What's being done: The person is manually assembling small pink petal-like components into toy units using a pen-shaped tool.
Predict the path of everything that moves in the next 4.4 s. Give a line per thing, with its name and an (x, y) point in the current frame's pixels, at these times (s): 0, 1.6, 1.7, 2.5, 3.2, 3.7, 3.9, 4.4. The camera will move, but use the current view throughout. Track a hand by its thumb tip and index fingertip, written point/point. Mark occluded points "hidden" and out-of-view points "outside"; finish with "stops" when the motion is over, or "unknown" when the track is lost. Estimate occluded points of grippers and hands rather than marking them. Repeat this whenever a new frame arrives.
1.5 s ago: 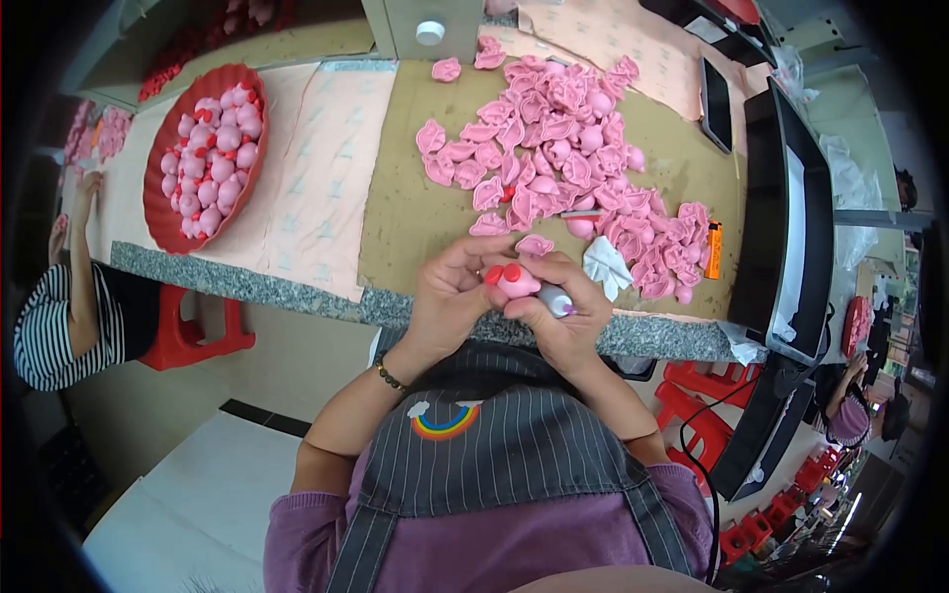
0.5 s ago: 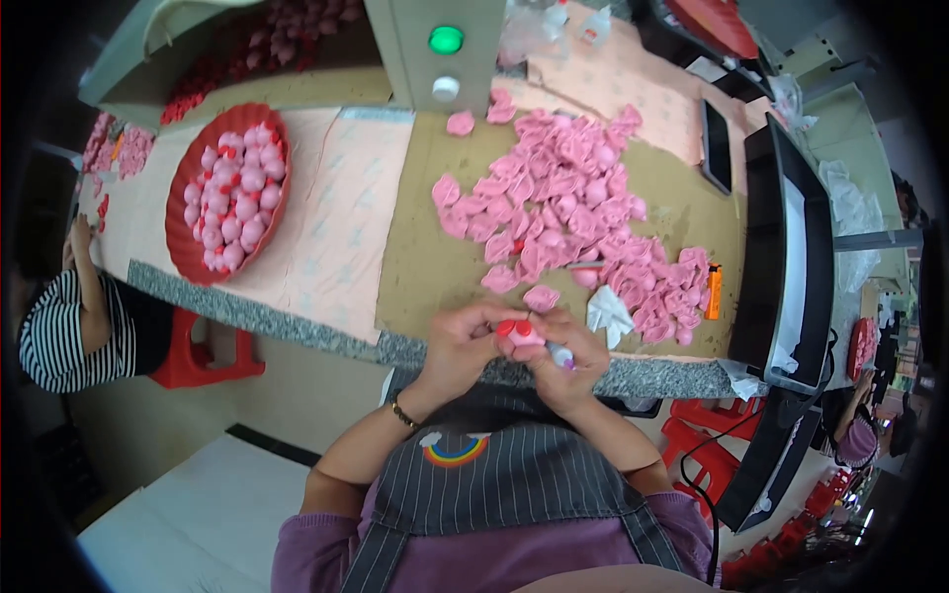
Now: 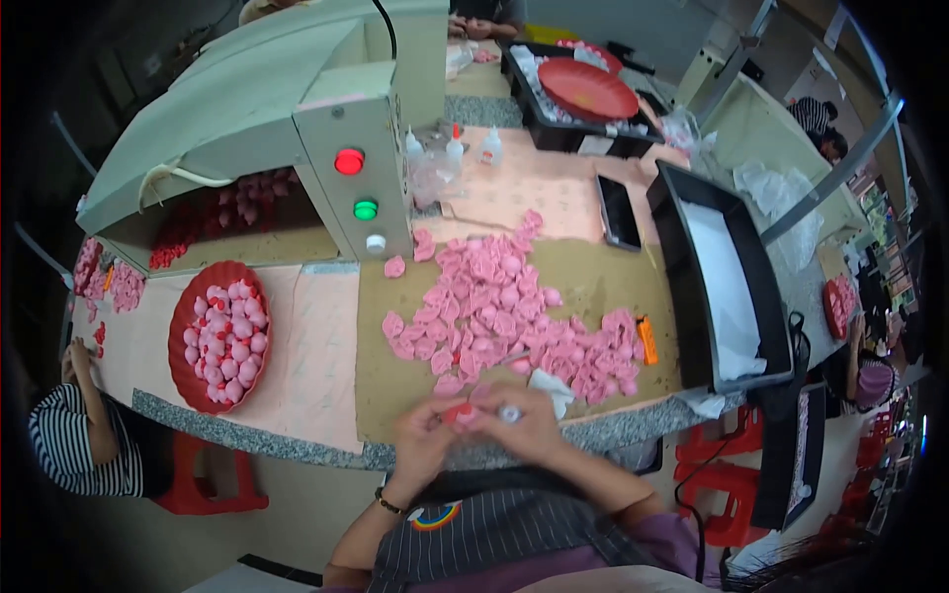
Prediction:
small glue bottle with purple nozzle: (509, 414) (612, 286) stops
red scalloped plate with gold emblem: (587, 89) (590, 84) (588, 87) (642, 122) (494, 354) (471, 389) (500, 388) (516, 390)
bunch of pink petal pieces: (418, 334) (418, 334) (418, 334) (436, 324) (363, 329) (470, 377) (481, 383) (475, 397)
left hand: (461, 420)/(460, 404) (293, 357)/(263, 319) (348, 370)/(311, 318) (451, 361)/(448, 325) (377, 324)/(374, 315) (480, 383)/(473, 354) (499, 405)/(498, 338) (478, 283)/(474, 248)
right hand: (471, 421)/(473, 406) (581, 108)/(585, 98) (580, 107)/(584, 98) (699, 127)/(701, 120) (628, 349)/(640, 338) (591, 427)/(579, 419) (613, 424)/(608, 417) (630, 423)/(624, 416)

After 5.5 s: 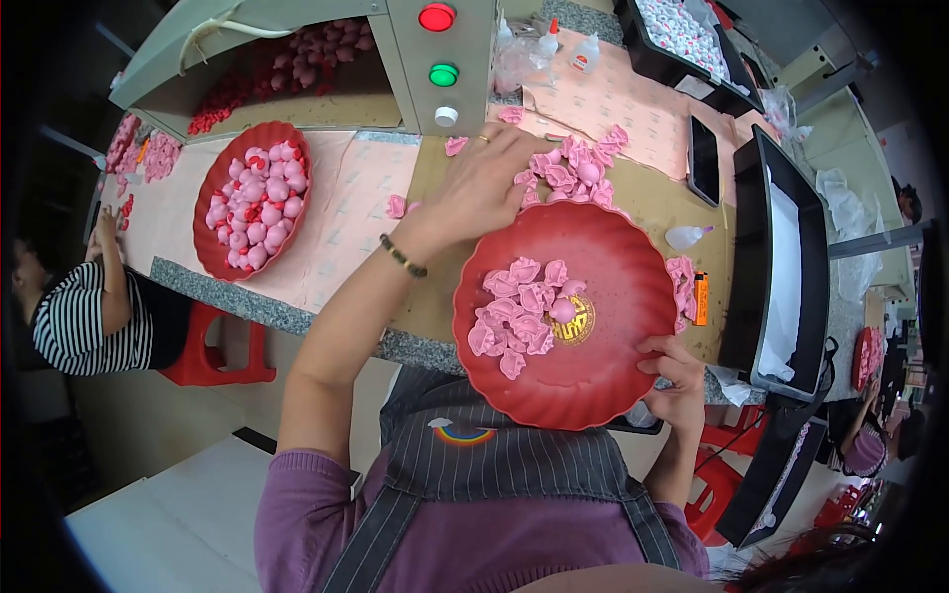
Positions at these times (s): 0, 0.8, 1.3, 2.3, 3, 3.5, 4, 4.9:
red scalloped plate with gold emblem: (565, 314) (570, 317) (565, 302) (608, 262) (589, 252) (717, 193) (712, 206) (665, 199)
bunch of pink petal pieces: (513, 317) (523, 315) (531, 286) (567, 250) (547, 226) (680, 150) (679, 160) (638, 174)
left hand: (529, 193)/(551, 160) (533, 196)/(546, 188) (543, 310)/(552, 309) (484, 157)/(481, 152) (564, 308)/(580, 277) (491, 289)/(489, 240) (555, 350)/(569, 283) (607, 146)/(605, 131)
right hand: (640, 382)/(647, 371) (640, 387)/(645, 373) (632, 375)/(642, 364) (660, 342)/(671, 334) (641, 338)/(653, 326) (735, 317)/(757, 313) (727, 317)/(750, 314) (708, 314)/(724, 300)

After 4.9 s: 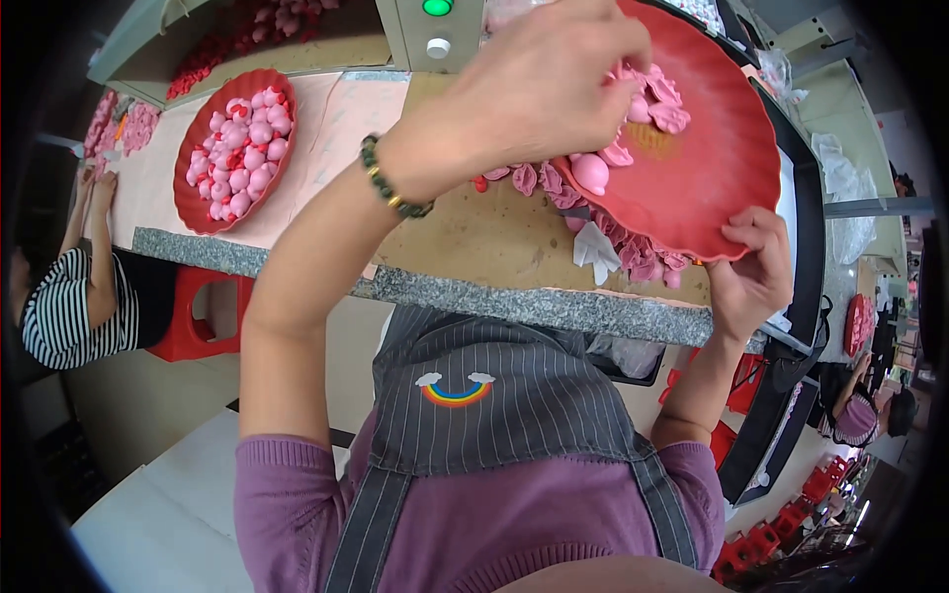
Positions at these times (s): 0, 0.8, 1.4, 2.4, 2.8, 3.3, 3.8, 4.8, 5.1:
red scalloped plate with gold emblem: (667, 130) (687, 115) (639, 107) (709, 113) (697, 96) (717, 98) (689, 101) outside outside
bunch of pink petal pieces: (641, 104) (643, 69) (585, 83) (668, 75) (649, 74) (670, 62) (644, 69) outside outside
rounded pink toy piece: hidden hidden hidden hidden hidden hidden (526, 112) (450, 119) (450, 119)
left hand: (614, 63)/(612, 49) (521, 165)/(513, 145) (599, 112)/(582, 35) (498, 126)/(505, 117) (649, 58)/(660, 30) (556, 200)/(578, 186) (505, 101)/(531, 85) (445, 183)/(446, 156) (436, 193)/(437, 167)
right hand: (714, 247)/(731, 232) (723, 220)/(748, 215) (684, 219)/(698, 204) (734, 222)/(758, 222) (714, 193)/(735, 189) (744, 201)/(768, 197) (724, 198)/(748, 192) (694, 5)/(715, 7) outside

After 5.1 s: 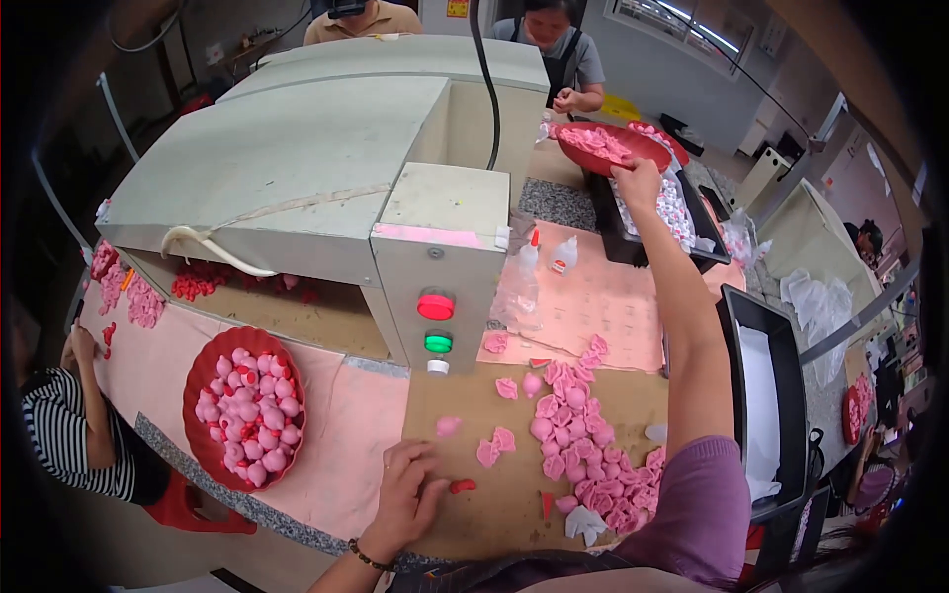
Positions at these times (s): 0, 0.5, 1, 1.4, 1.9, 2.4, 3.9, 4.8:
small glue bottle with purple nozzle: (657, 433) (657, 433) (657, 433) (657, 433) (660, 404) (634, 334) (550, 538) (542, 514)
red scalloped plate with gold emblem: (612, 150) (583, 132) hidden hidden hidden (571, 183) hidden hidden
small red bow piece: (463, 486) (463, 486) (463, 486) (463, 486) (463, 486) (463, 486) (465, 491) (488, 518)
bunch of pink petal pieces: (596, 144) (564, 134) hidden hidden hidden (558, 178) hidden hidden
left hand: (440, 482)/(440, 461) (448, 485)/(444, 464) (443, 479)/(443, 461) (441, 464)/(440, 447) (482, 442)/(467, 399) (531, 360)/(515, 325) (467, 487)/(460, 480) (488, 511)/(491, 503)
right hand: (611, 167)/(624, 167) (568, 161)/(573, 161) (607, 161)/(606, 154) (745, 337)/(752, 307) (652, 401)/(661, 386) (610, 334)/(617, 335) (554, 526)/(548, 512) (536, 502)/(533, 491)

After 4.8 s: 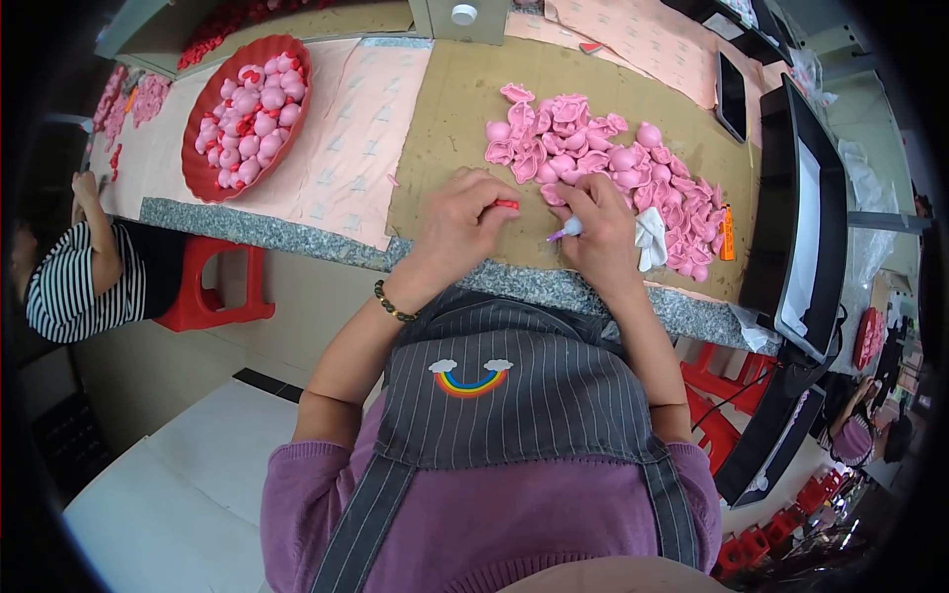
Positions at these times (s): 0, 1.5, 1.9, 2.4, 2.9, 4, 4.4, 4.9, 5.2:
small glue bottle with purple nozzle: (569, 228) (633, 247) (601, 263) (617, 257) (606, 255) (611, 261) (604, 260) (602, 248) (595, 232)
small red bow piece: (507, 205) (590, 221) (568, 218) (571, 225) (566, 240) (541, 242) (531, 239) (513, 228) (522, 229)
pink petal piece: (553, 194) (547, 216) (548, 206) (556, 224) (555, 235) (559, 239) (549, 240) (533, 228) (541, 231)
left hand: (507, 206)/(512, 195) (547, 219)/(557, 199) (549, 222)/(554, 196) (557, 240)/(558, 211) (548, 245)/(558, 223) (541, 257)/(553, 223) (537, 252)/(546, 224) (526, 238)/(531, 218) (531, 237)/(540, 218)
right hand: (564, 212)/(563, 190) (588, 237)/(595, 216) (565, 235)/(576, 226) (572, 232)/(582, 225) (562, 246)/(572, 228) (563, 244)/(560, 229) (555, 252)/(551, 234) (572, 262)/(577, 227) (595, 248)/(586, 217)

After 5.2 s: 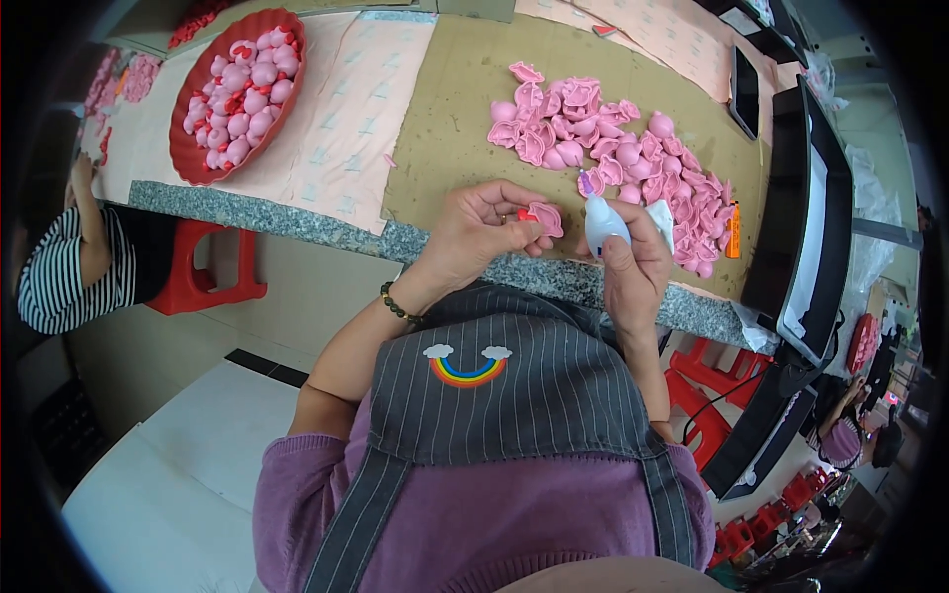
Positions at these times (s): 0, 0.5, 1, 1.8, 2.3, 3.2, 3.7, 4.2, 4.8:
small glue bottle with purple nozzle: (603, 224) (628, 253) (616, 245) (618, 238) (620, 235) (617, 233) stops
small red bow piece: (526, 216) (528, 209) (529, 207) (536, 198) (520, 217) (524, 205) stops
pink petal piece: (546, 219) (546, 206) (545, 204) (553, 198) (534, 215) (541, 203) stops
left hand: (534, 225)/(545, 205) (526, 217)/(539, 188) (526, 217)/(540, 190) (535, 212)/(548, 188) (516, 223)/(532, 197) (525, 218)/(536, 185) (527, 217)/(537, 185) unknown
right hand: (603, 240)/(593, 207) (606, 261)/(626, 238) (593, 252)/(614, 235) (597, 245)/(617, 227) (611, 238)/(614, 228) (600, 236)/(615, 223) (596, 234)/(611, 221) stops

